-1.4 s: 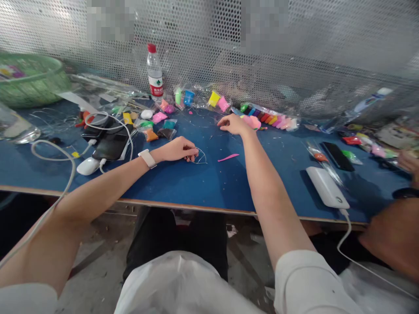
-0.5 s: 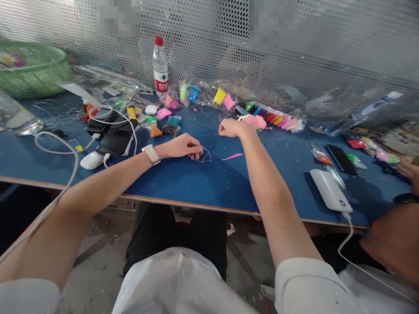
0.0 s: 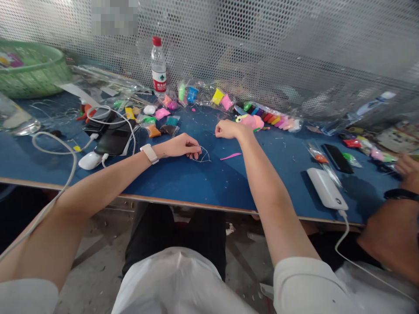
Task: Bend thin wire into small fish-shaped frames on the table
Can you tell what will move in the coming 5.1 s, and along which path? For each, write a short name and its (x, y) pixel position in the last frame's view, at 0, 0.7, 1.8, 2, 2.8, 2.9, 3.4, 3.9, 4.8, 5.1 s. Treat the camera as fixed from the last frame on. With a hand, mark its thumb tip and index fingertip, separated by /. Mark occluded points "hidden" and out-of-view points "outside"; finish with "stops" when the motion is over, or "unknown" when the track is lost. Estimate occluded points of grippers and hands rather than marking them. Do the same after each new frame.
fish-shaped wire frame: (203, 154) (203, 154) (203, 155) (202, 154) (202, 154) (202, 154) (202, 154) (203, 139) stops
short straight wire piece: (209, 131) (208, 129) (206, 131) (204, 129) hidden hidden hidden (205, 132) (210, 139) (207, 141)
left hand: (204, 152)/(199, 158) (204, 152)/(199, 158) (204, 152)/(198, 158) (204, 152)/(198, 158) (203, 152)/(198, 157) (203, 151)/(198, 157) (203, 151)/(199, 156) (200, 138)/(198, 144) (203, 137)/(199, 140) (204, 139)/(199, 142)

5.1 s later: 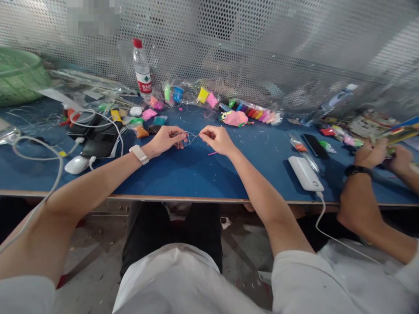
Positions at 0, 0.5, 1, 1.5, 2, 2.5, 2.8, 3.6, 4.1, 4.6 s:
fish-shaped wire frame: (188, 138) (188, 137) (187, 137) (185, 134) (182, 128) (183, 127) (181, 126) (182, 128) stops
short straight wire piece: (194, 138) (193, 137) (192, 136) (193, 131) (196, 128) (196, 131) (194, 132) (191, 135) stops
left hand: (191, 136)/(187, 139) (191, 135)/(183, 139) (191, 136)/(182, 139) (184, 132)/(180, 135) (184, 128)/(178, 130) (186, 128)/(179, 129) (184, 125)/(176, 130) (183, 123)/(178, 132) (182, 124)/(179, 131) (184, 123)/(182, 130)

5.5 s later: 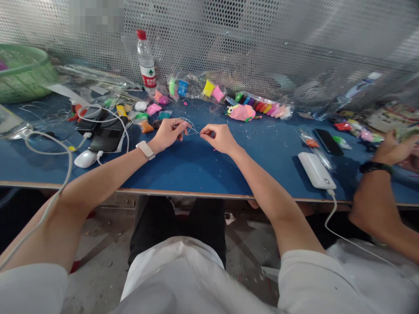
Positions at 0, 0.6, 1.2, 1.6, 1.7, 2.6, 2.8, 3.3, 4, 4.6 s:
fish-shaped wire frame: (189, 126) (188, 124) (188, 124) (188, 126) (188, 126) (195, 138) (196, 140) (196, 141) (195, 138) (192, 130)
short straight wire piece: (194, 133) (193, 132) (192, 128) (189, 127) (189, 127) (196, 138) (198, 141) (199, 143) (196, 139) (192, 131)
left hand: (191, 121)/(188, 131) (189, 117)/(180, 122) (190, 121)/(181, 124) (190, 123)/(180, 123) (190, 123)/(180, 123) (197, 132)/(188, 131) (198, 133)/(190, 133) (198, 134)/(191, 135) (193, 130)/(188, 132) (184, 121)/(182, 125)
right hand: (200, 135)/(200, 137) (200, 135)/(200, 136) (199, 137)/(197, 134) (196, 141)/(194, 138) (195, 141)/(193, 139) (195, 125)/(194, 132) (194, 125)/(196, 134) (193, 127)/(196, 136) (194, 129)/(195, 135) (197, 133)/(198, 126)

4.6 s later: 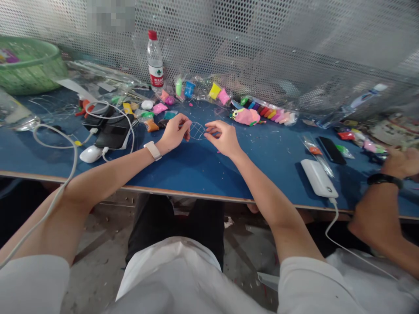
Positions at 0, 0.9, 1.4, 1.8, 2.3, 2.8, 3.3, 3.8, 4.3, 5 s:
left hand: (189, 122)/(187, 125) (193, 124)/(189, 127) (188, 118)/(184, 122) (189, 116)/(183, 121) (191, 121)/(186, 126) (169, 121)/(164, 119) (122, 118)/(119, 123) (109, 119)/(113, 121) (111, 123)/(115, 124) (131, 126)/(117, 105)
right hand: (202, 134)/(203, 127) (202, 134)/(205, 137) (207, 130)/(209, 132) (208, 127)/(208, 133) (208, 125)/(210, 134) (206, 127)/(210, 136) (205, 128)/(208, 136) stops

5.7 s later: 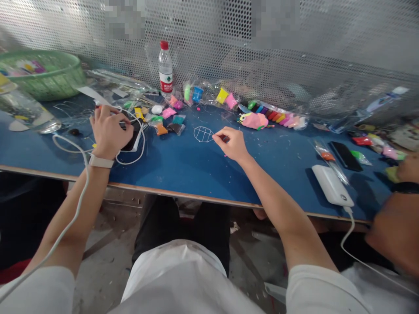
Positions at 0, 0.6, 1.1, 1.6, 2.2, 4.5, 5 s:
short straight wire piece: (204, 134) (203, 135) (204, 134) (201, 136) (201, 136) hidden (212, 129)
left hand: (129, 124)/(129, 122) (141, 131)/(129, 113) (140, 126)/(127, 108) (126, 122)/(114, 105) (124, 123)/(115, 107) (257, 110)/(267, 106) (208, 125)/(206, 130)
right hand: (211, 135)/(214, 142) (210, 135)/(213, 142) (212, 134)/(215, 141) (209, 137)/(211, 143) (210, 136)/(212, 143) (213, 135)/(215, 140) (218, 127)/(220, 135)

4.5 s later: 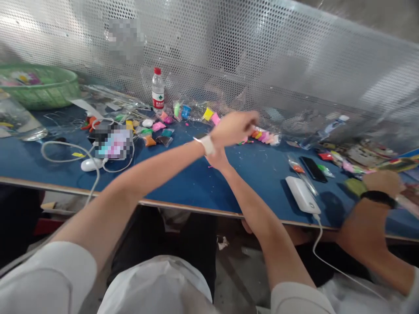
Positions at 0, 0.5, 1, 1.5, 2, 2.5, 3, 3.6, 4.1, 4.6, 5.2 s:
fish-shaped wire frame: hidden (196, 144) (198, 141) (197, 143) (198, 143) (198, 144) (199, 144) (201, 148) (195, 154) stops
left hand: (234, 128)/(241, 125) (193, 139)/(191, 142) (193, 140)/(193, 141) (192, 141)/(192, 142) (193, 142)/(193, 142) (194, 142)/(194, 142) (195, 143)/(194, 143) (198, 148)/(195, 150) (201, 151)/(195, 154) (200, 149)/(196, 152) (200, 148)/(196, 150)
right hand: (197, 147)/(199, 152) (202, 141)/(204, 148) (205, 140)/(207, 143) (206, 141)/(206, 144) (205, 141)/(206, 146) (205, 141)/(206, 144) (205, 141)/(207, 146) (206, 141)/(207, 147) (198, 145)/(202, 151) (198, 145)/(200, 149) (196, 145)/(200, 146)

